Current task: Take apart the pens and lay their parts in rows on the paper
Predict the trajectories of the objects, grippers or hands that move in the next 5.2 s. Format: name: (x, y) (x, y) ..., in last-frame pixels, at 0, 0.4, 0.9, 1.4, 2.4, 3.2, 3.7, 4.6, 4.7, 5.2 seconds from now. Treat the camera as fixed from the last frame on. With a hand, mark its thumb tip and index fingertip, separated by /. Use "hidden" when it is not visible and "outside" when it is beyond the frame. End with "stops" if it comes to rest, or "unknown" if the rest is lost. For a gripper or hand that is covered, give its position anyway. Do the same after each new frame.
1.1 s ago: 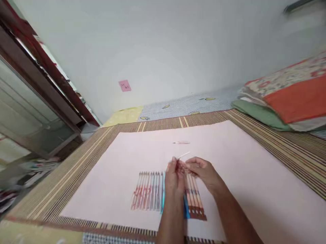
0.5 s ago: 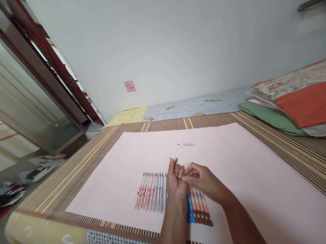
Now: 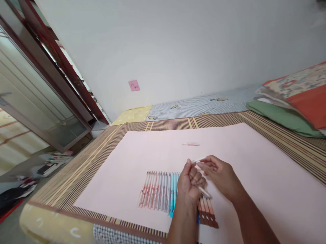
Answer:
white pen refill: (197, 162) (205, 160) (212, 157) (209, 156) (198, 165) (196, 163) stops
clear pink pen cap: hidden hidden hidden hidden (200, 168) (197, 167) (193, 164) (191, 147) stops
left hand: (190, 158)/(194, 167) (192, 158)/(194, 168) (191, 157)/(194, 162) (195, 162)/(193, 159) (195, 160)/(198, 170) (198, 161)/(197, 168) (194, 157)/(195, 167) (192, 155)/(192, 165) stops
right hand: (198, 163)/(199, 164) (203, 159)/(201, 160) (215, 152)/(215, 156) (211, 153)/(212, 154) (198, 165)/(198, 166) (201, 164)/(199, 168) (198, 161)/(196, 163) (200, 149)/(197, 149) (200, 148)/(197, 149) (199, 146)/(197, 147)

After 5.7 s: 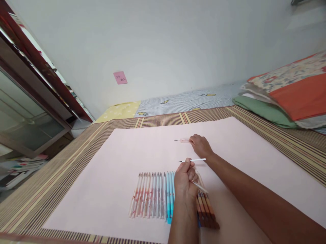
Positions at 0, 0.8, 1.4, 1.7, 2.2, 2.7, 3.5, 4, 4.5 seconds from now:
white pen refill: (193, 161) (192, 160) (193, 161) (193, 161) (190, 162) (190, 156) (185, 144) stops
right hand: (191, 141)/(190, 143) (195, 143)/(195, 145) (193, 141)/(195, 144) (193, 142)/(195, 144) (199, 161)/(197, 165) (200, 154)/(198, 158) (192, 143)/(192, 145) (190, 145)/(189, 148) (188, 145)/(186, 146)

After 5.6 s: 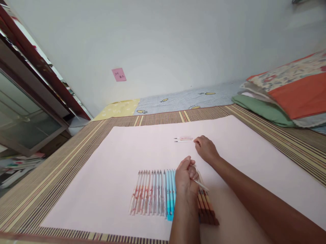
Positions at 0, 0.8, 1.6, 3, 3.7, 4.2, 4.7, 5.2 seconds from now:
orange-patterned pen barrel: (201, 184) (192, 172) (186, 142) stops
left hand: (190, 155)/(190, 160) (162, 156)/(174, 152) (167, 157)/(174, 155) (172, 157)/(178, 156) (179, 154)/(175, 166) (188, 169)/(179, 187) outside (130, 227)/(131, 219)
right hand: (197, 142)/(194, 143) (192, 169)/(196, 175) (193, 141)/(191, 144) (193, 139)/(191, 141) (212, 159)/(212, 163) unknown

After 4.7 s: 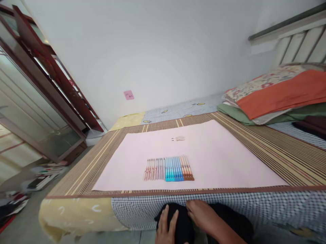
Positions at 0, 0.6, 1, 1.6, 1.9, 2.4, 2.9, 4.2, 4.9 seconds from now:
red-patterned pen barrel: (146, 169) (146, 169) (147, 169) (147, 175) (147, 179) (162, 180) (178, 141) (183, 144) (185, 144)
left hand: (184, 242)/(177, 213) (145, 185)/(145, 184) (144, 168)/(145, 171) unknown
right hand: (192, 212)/(189, 214) (197, 217)/(183, 207) (195, 218)/(186, 211) (197, 219)/(188, 213) (196, 219)/(188, 213) (193, 209)/(193, 215) (185, 141)/(186, 145) (178, 143)/(181, 147) (180, 143)/(181, 147)

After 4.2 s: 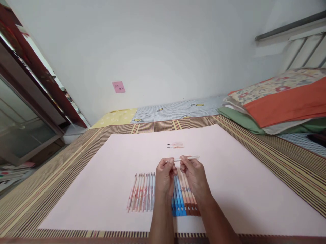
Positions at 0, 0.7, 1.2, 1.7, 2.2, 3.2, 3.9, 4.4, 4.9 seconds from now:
red-patterned pen barrel: (186, 159) (190, 159) (190, 159) (191, 160) (194, 157) (176, 178) (181, 182) (183, 183) (184, 183)
white pen refill: hidden hidden (178, 160) (178, 160) (176, 160) (171, 154) (185, 156) (184, 156) (179, 159)
left hand: (173, 158)/(173, 161) (174, 157)/(174, 157) (175, 157)/(174, 162) (173, 157)/(172, 159) (167, 155)/(166, 164) (163, 156)/(164, 161) (171, 156)/(171, 162) (177, 158)/(176, 158) (178, 160)/(176, 160)
right hand: (180, 157)/(182, 162) (182, 157)/(183, 162) (181, 157)/(182, 160) (182, 159)/(181, 158) (188, 156)/(186, 156) (175, 162)/(176, 163) (196, 152)/(195, 154) (190, 155)/(190, 158) (184, 156)/(184, 159)

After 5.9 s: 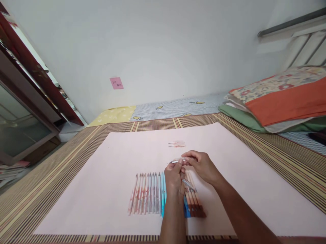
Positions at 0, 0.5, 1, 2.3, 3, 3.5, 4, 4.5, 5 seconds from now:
white pen refill: (179, 161) (179, 160) (181, 161) (182, 161) (180, 162) (178, 151) stops
clear pink pen cap: (185, 161) (182, 148) (180, 151) (179, 149) stops
right hand: (185, 158)/(182, 158) (186, 149)/(184, 148) (185, 150)/(183, 151) (182, 146)/(183, 148) (189, 154)/(187, 157) (188, 151)/(187, 154) (185, 149)/(185, 151) (190, 149)/(191, 151) (184, 149)/(188, 149)

